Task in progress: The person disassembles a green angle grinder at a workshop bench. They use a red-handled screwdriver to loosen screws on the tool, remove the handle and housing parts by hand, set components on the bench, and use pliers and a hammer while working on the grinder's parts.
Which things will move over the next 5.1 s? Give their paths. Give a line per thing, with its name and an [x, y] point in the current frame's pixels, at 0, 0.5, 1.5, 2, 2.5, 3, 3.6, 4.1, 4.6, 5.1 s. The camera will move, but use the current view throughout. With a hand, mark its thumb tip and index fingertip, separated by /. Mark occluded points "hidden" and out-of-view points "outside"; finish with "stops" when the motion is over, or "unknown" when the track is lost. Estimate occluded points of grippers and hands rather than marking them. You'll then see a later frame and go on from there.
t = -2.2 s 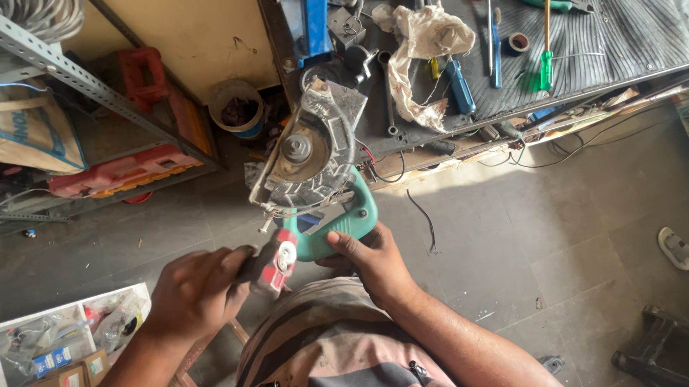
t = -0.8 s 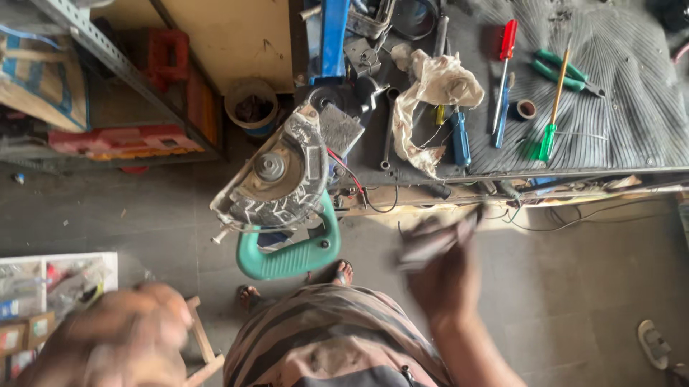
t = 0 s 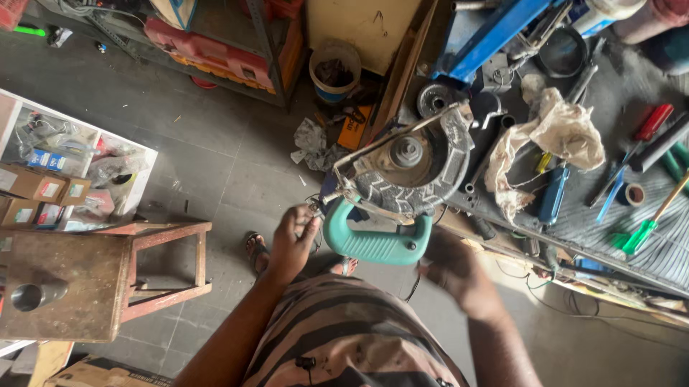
green power cutter (grinder): [393, 185] [391, 184] [408, 207] outside outside [679, 345] outside outside stops
red-headed hammer: [662, 143] [662, 143] [662, 143] [662, 143] [662, 143] [662, 143] [679, 122] [619, 108] [615, 115] [582, 132]
left hand: [324, 203]/[318, 192] [355, 263]/[365, 268] [315, 249]/[317, 245] [355, 305]/[362, 280] [523, 353]/[519, 332] [576, 284]/[569, 275] [638, 163]/[646, 147] [625, 129]/[619, 109] [655, 125]/[673, 104] outside
right hand: [421, 272]/[415, 231] [393, 254]/[387, 221] [452, 238]/[445, 240] outside outside [609, 382]/[627, 373] [666, 306]/[656, 277] outside outside/[686, 68] outside

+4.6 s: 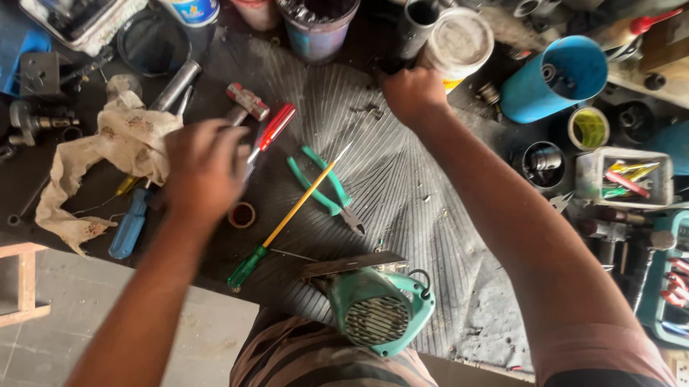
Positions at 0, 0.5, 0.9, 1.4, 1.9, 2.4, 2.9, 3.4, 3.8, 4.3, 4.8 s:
red-headed hammer: [231, 120] [207, 143] stops
left hand: [255, 132]/[253, 107] [377, 100]/[369, 99] [369, 92]/[364, 84] [295, 334]/[295, 320] [347, 327]/[338, 320] [342, 324]/[341, 312] [349, 317]/[343, 301] [320, 301]/[301, 298] [356, 137]/[355, 129] [380, 69]/[376, 69] [392, 75]/[390, 67]
right hand: [377, 69]/[359, 57] [368, 70]/[356, 52] [371, 110]/[367, 83] [367, 107]/[367, 89] [405, 131]/[415, 126] [441, 296]/[441, 290] [431, 293]/[434, 286] [414, 292]/[441, 293] [429, 332]/[453, 320] [461, 354]/[457, 363] [470, 344]/[461, 349]

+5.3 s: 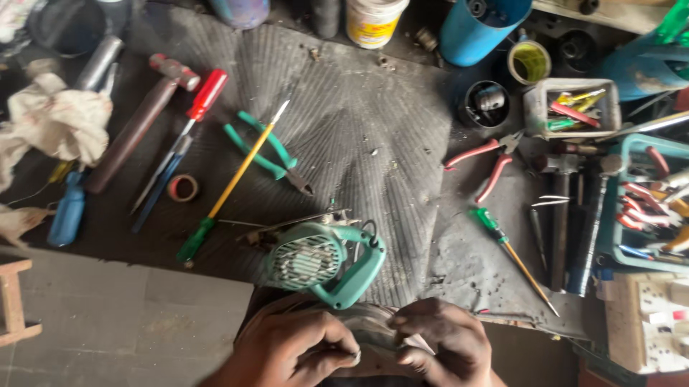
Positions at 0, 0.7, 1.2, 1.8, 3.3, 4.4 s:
green power cutter (grinder): [320, 261] [320, 261] [324, 261] [322, 260] [322, 259] [307, 217]
long green-handled screwdriver with yellow shaft: [237, 180] [237, 180] [237, 180] [237, 180] [237, 180] [155, 167]
left hand: [345, 356]/[342, 342] [326, 320]/[327, 298] [335, 321]/[335, 306] [337, 314]/[339, 305] [327, 314]/[334, 306] [139, 205]/[111, 195]
right hand: [402, 352]/[402, 324] [382, 280]/[380, 270] [381, 237]/[378, 225] [373, 237]/[372, 232] [355, 311]/[355, 283] [319, 271]/[311, 244]

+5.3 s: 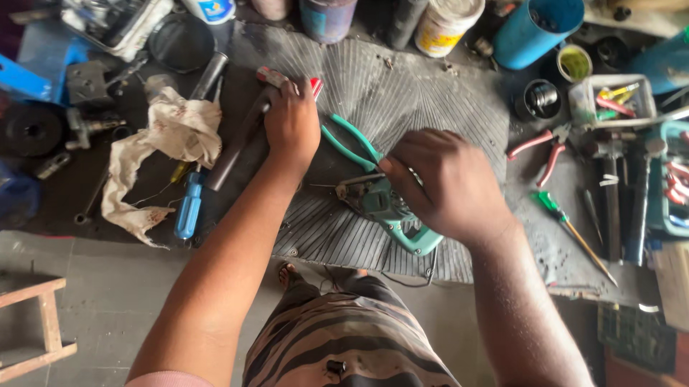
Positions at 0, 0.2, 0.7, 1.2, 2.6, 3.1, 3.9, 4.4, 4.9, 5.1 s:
green power cutter (grinder): [393, 207] [389, 210] [400, 221] [392, 219] [395, 223] [396, 222] [401, 223] stops
red-handled screwdriver: [310, 91] [312, 80] [377, 234] [435, 228] [481, 307] [436, 234] [429, 212] [434, 211] [461, 236] [447, 214]
left hand: [309, 85]/[304, 67] [318, 82]/[311, 60] [415, 268]/[418, 222] [444, 241]/[451, 197] [461, 278]/[463, 251] [420, 204]/[425, 183] [404, 189]/[422, 159] [419, 186]/[420, 169] [465, 211]/[477, 227] [451, 209]/[449, 200]
right hand: [388, 168]/[398, 166] [359, 180]/[376, 176] [373, 208]/[383, 189] [353, 209]/[355, 186] [329, 201]/[348, 190] [357, 222]/[340, 188] [367, 226]/[339, 185] [355, 214]/[339, 179] [351, 210]/[342, 190] [351, 205]/[342, 184]

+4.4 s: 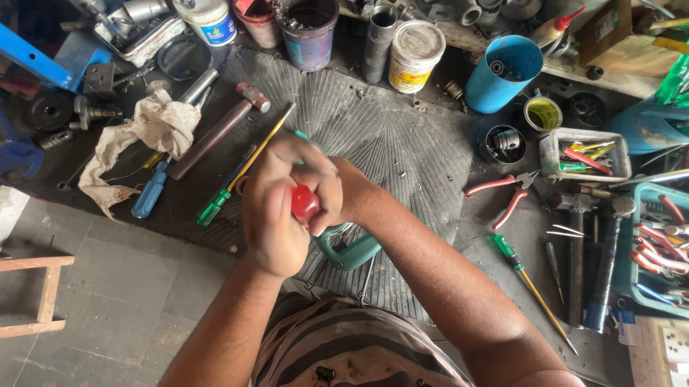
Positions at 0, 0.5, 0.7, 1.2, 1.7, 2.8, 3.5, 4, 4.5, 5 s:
green power cutter (grinder): [344, 239] [352, 245] [351, 241] [345, 241] [350, 247] [345, 235] [345, 235] [322, 229] [329, 229] [331, 231]
red-handled screwdriver: [304, 202] [310, 222] [306, 202] [286, 219] hidden hidden hidden [371, 288] [367, 295] [364, 310]
left hand: [291, 175]/[312, 168] [320, 201]/[343, 224] [315, 200]/[327, 197] [308, 198]/[326, 203] [304, 223]/[317, 219] [329, 287]/[338, 307] [326, 284]/[333, 300] [353, 260]/[385, 264] [343, 271]/[388, 268] [370, 258]/[393, 290]
right hand: [298, 222]/[291, 187] [297, 218]/[295, 199] [300, 214]/[297, 194] [299, 222]/[300, 201] [305, 226]/[301, 206] [281, 205]/[301, 202] stops

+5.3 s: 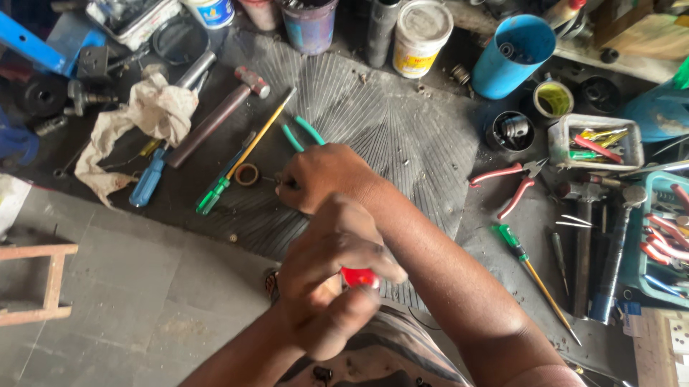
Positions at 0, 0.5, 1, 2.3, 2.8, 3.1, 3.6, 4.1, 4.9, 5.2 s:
green power cutter (grinder): [312, 215] [316, 219] hidden [338, 234] [334, 226] [337, 227] [338, 221] [339, 224] [340, 227] [342, 228]
red-handled screwdriver: [358, 277] hidden hidden hidden hidden hidden [426, 191] [419, 198] [414, 201] [410, 203]
left hand: [370, 283]/[382, 274] [374, 278]/[379, 280] [342, 262]/[338, 281] [381, 221]/[375, 208] [388, 217]/[371, 209] [392, 213]/[381, 202] [400, 208]/[410, 199] [397, 217]/[405, 200] [406, 216]/[394, 208] [405, 220]/[393, 210]
right hand: [283, 193]/[298, 189] [283, 192]/[301, 190] [281, 193]/[288, 188] [419, 173]/[394, 182] [415, 175]/[398, 189] [398, 177]/[383, 187] [397, 208]/[415, 182] [391, 212]/[403, 201] [452, 174]/[437, 193] [426, 175]/[418, 198]

